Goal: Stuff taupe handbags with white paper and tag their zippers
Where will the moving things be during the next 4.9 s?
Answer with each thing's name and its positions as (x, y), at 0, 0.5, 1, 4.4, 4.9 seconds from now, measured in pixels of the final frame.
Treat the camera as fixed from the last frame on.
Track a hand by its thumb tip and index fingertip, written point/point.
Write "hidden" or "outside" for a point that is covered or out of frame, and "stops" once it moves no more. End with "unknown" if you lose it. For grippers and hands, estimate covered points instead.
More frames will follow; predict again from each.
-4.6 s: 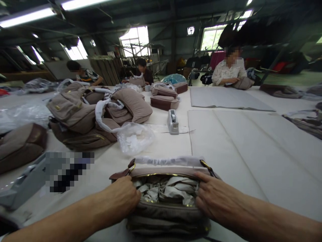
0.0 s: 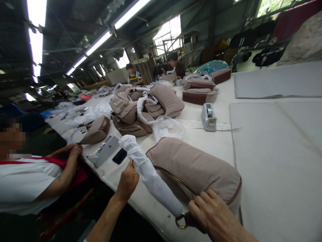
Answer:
taupe handbag with wrapped handle: (194, 175) (196, 179) (209, 181) (175, 103) (175, 103)
right hand: (193, 205)/(195, 213) (188, 225)/(189, 223) (211, 209)/(197, 191) unknown

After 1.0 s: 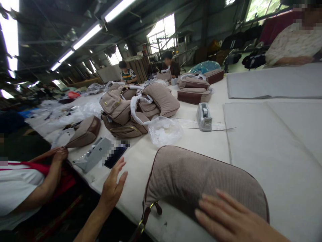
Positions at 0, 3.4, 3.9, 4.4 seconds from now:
taupe handbag with wrapped handle: (206, 185) (172, 103) stops

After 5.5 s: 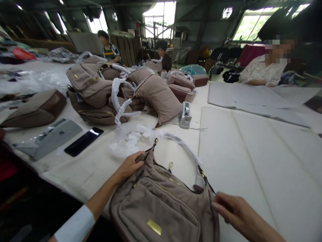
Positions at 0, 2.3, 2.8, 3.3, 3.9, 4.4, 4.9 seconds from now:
taupe handbag with wrapped handle: (164, 205) (146, 202) (138, 184) (139, 183) (137, 190) stops
large white paper sheet: (262, 168) (262, 168) (262, 168) (274, 193) (280, 193) (268, 186) (271, 187)
left hand: (144, 162)/(149, 155) (138, 189)/(131, 190) unknown
right hand: (212, 205)/(220, 216) (187, 197)/(182, 185) (171, 187)/(167, 187) (255, 231)/(252, 236) (240, 212)/(238, 205) (225, 197)/(221, 190) (227, 194)/(224, 189)

